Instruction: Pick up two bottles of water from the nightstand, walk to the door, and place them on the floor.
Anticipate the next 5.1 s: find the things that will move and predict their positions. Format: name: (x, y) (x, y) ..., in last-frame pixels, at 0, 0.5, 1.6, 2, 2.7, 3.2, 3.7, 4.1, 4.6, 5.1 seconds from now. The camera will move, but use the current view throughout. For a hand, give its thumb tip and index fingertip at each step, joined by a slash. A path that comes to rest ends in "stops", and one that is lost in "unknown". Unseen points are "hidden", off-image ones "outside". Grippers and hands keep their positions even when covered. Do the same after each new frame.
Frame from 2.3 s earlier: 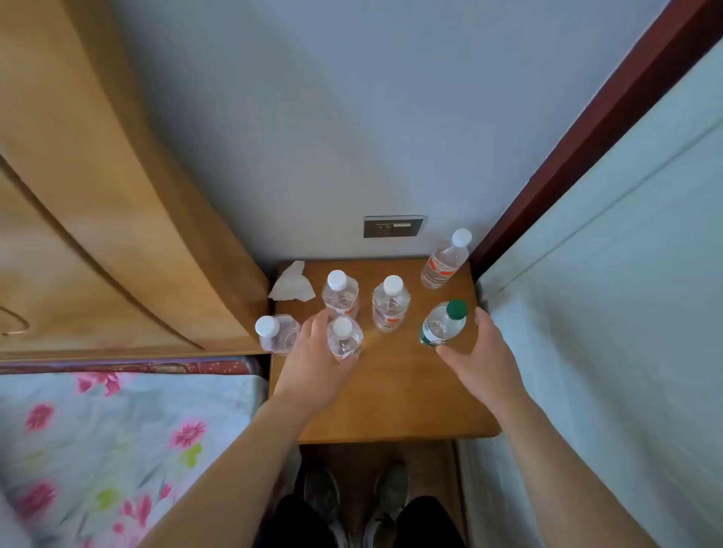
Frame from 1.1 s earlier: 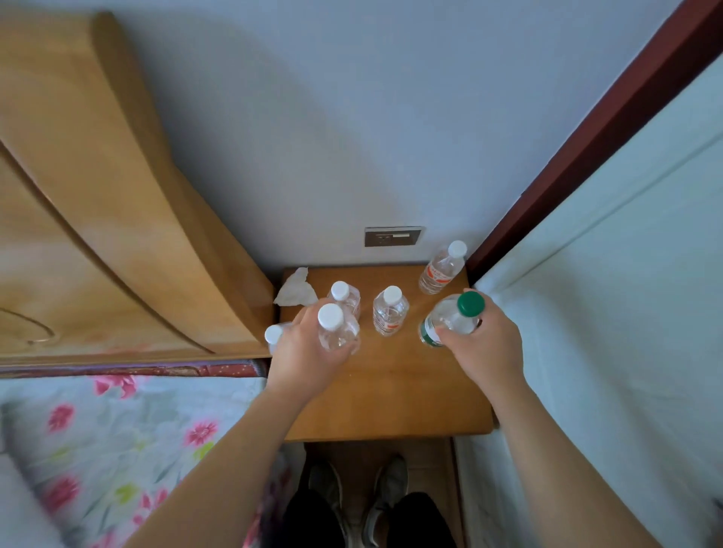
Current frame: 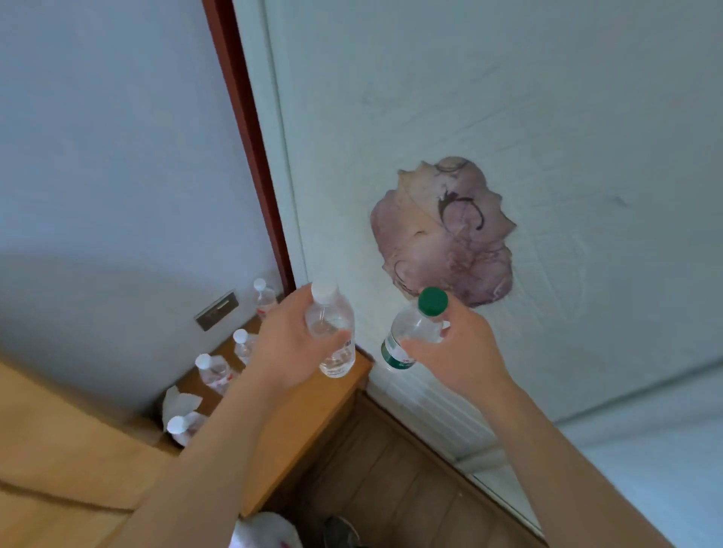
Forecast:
clear water bottle with white cap: (331, 331) (503, 389) outside outside hidden hidden hidden hidden hidden hidden
water bottle with green cap: (412, 330) (641, 432) outside hidden hidden hidden hidden hidden hidden hidden
left hand: (350, 331)/(333, 292) (527, 400)/(511, 342) outside outside unknown
right hand: (402, 339)/(416, 313) (615, 440)/(648, 388) outside unknown

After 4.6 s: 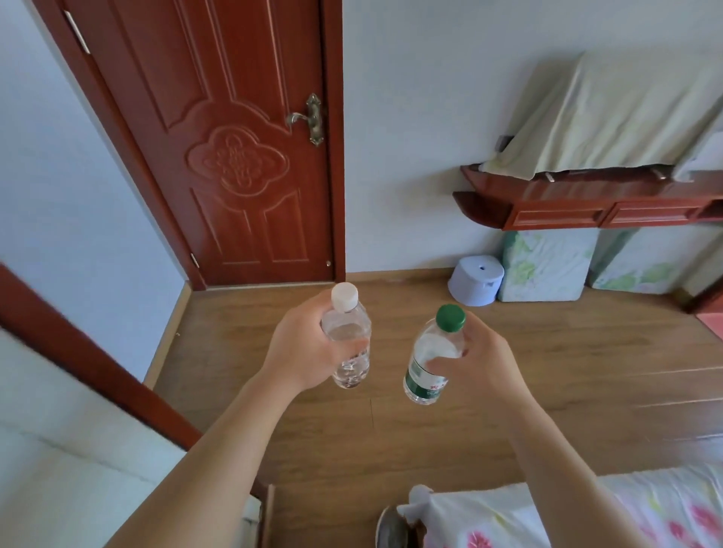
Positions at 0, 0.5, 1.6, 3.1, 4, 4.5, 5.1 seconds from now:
clear water bottle with white cap: (347, 337) (363, 215) (374, 137) (360, 238) (354, 270) (355, 272) (357, 259)
water bottle with green cap: (435, 356) (427, 244) (410, 158) (376, 251) (368, 278) stops
left hand: (368, 339)/(357, 309) (377, 223)/(365, 202) (382, 143)/(375, 134) (365, 242)/(365, 233) (360, 273)/(355, 267) (362, 274)/(353, 267) (357, 247)/(349, 242)
right hand: (434, 366)/(437, 333) (426, 240)/(427, 215) (409, 150)/(410, 136) (375, 246)/(374, 238) (367, 276)/(366, 268) (367, 276)/(368, 268) (372, 246)/(375, 241)

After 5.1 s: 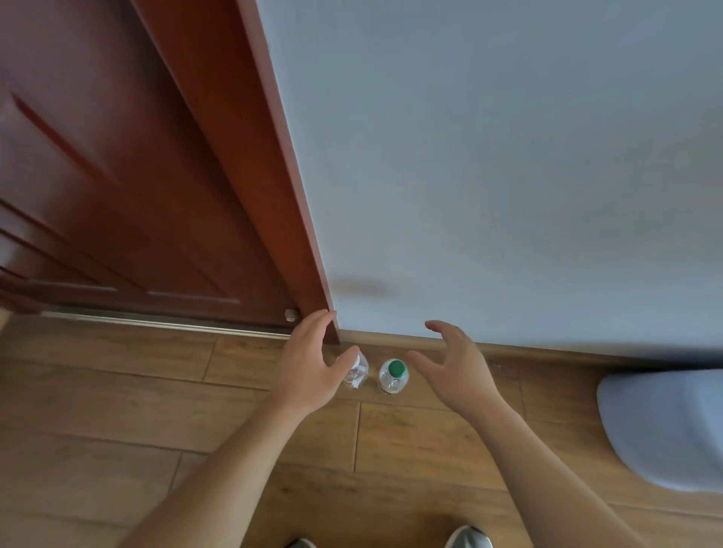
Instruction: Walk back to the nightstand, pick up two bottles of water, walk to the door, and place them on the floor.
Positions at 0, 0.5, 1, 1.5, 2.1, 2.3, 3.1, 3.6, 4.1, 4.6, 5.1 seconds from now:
left hand: (354, 343)/(335, 309) (248, 159)/(245, 110) unknown
right hand: (410, 350)/(428, 319) (607, 146)/(576, 106) unknown

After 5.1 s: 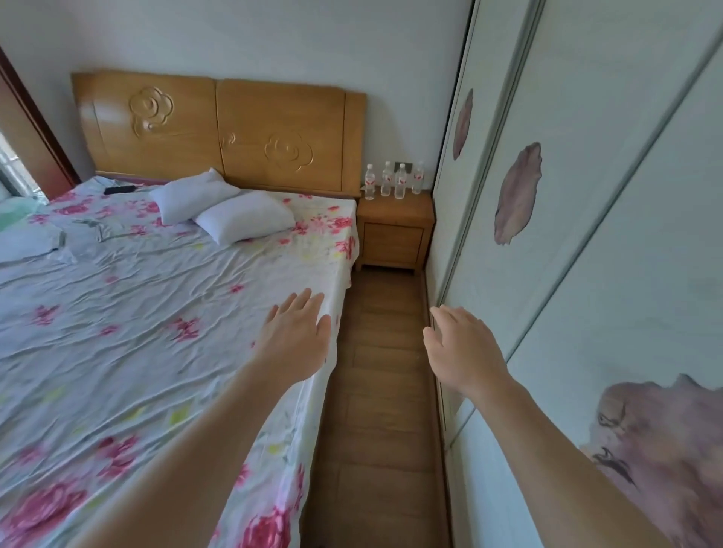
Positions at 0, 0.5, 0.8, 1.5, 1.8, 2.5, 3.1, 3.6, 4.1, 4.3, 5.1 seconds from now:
left hand: (327, 310)/(322, 286) (359, 222)/(357, 213) (374, 194)/(370, 186) (370, 148)/(368, 145) (378, 136)/(375, 132) (379, 118)/(376, 117) (380, 118)/(377, 117) (382, 142)/(374, 139) (376, 171)/(370, 167) (374, 177)/(371, 172) (378, 172)/(376, 168)
right hand: (428, 326)/(432, 305) (426, 235)/(429, 243) (433, 195)/(433, 207) (413, 158)/(415, 159) (416, 145)/(420, 144) (411, 127)/(413, 126) (403, 124)/(405, 124) (398, 148)/(405, 144) (395, 169)/(405, 166) (395, 174)/(405, 170) (400, 177)/(403, 171)

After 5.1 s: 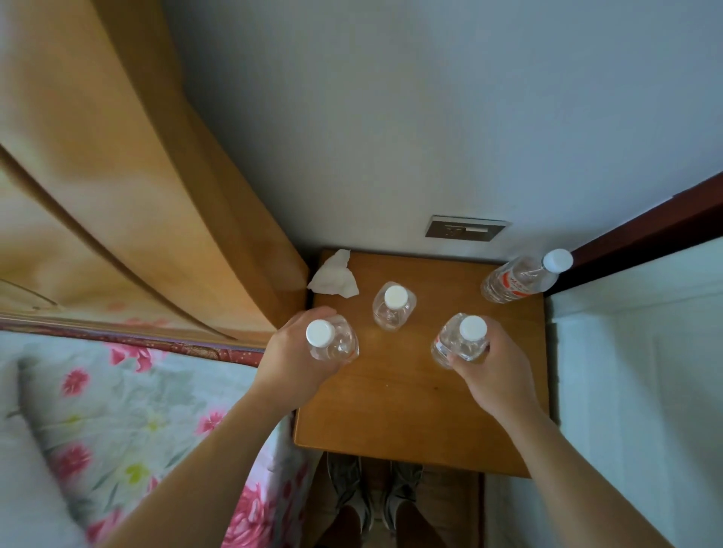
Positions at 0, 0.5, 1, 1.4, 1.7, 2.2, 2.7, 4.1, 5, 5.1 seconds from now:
white-capped water bottle with red label: (332, 338) (338, 340) (373, 429) (190, 464) outside hidden hidden hidden hidden hidden
white-capped water bottle with red and white label: (460, 341) (504, 349) (644, 510) (584, 487) (435, 508) hidden hidden hidden hidden hidden
left hand: (348, 361)/(340, 321) (355, 373)/(347, 324) (384, 543)/(430, 523) unknown
right hand: (447, 355)/(463, 327) (486, 373)/(527, 326) outside outside unknown

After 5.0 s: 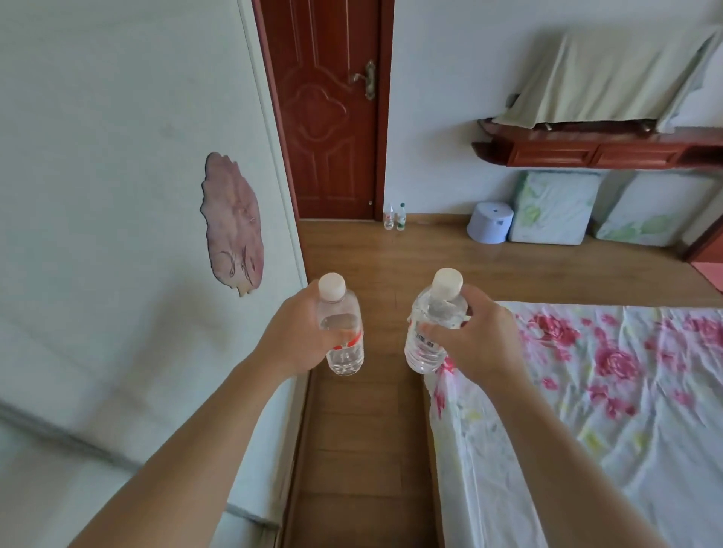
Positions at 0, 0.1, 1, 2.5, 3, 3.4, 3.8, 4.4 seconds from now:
white-capped water bottle with red label: (340, 325) (341, 300) (374, 170) (406, 102) (420, 90) (430, 86) (441, 90) (434, 124)
white-capped water bottle with red and white label: (435, 322) (436, 295) (429, 176) (439, 106) (445, 94) (449, 84) (459, 88) (448, 126)
left hand: (360, 325)/(350, 297) (360, 302)/(349, 275) (386, 171)/(382, 154) (413, 105)/(412, 95) (424, 91)/(424, 84) (434, 87)/(435, 81) (445, 92)/(445, 85) (437, 128)/(436, 121)
right hand: (423, 322)/(442, 291) (425, 296)/(438, 272) (422, 177)/(434, 161) (434, 107)/(441, 101) (442, 94)/(447, 89) (445, 86)/(451, 80) (455, 88)/(458, 84) (445, 127)/(448, 123)

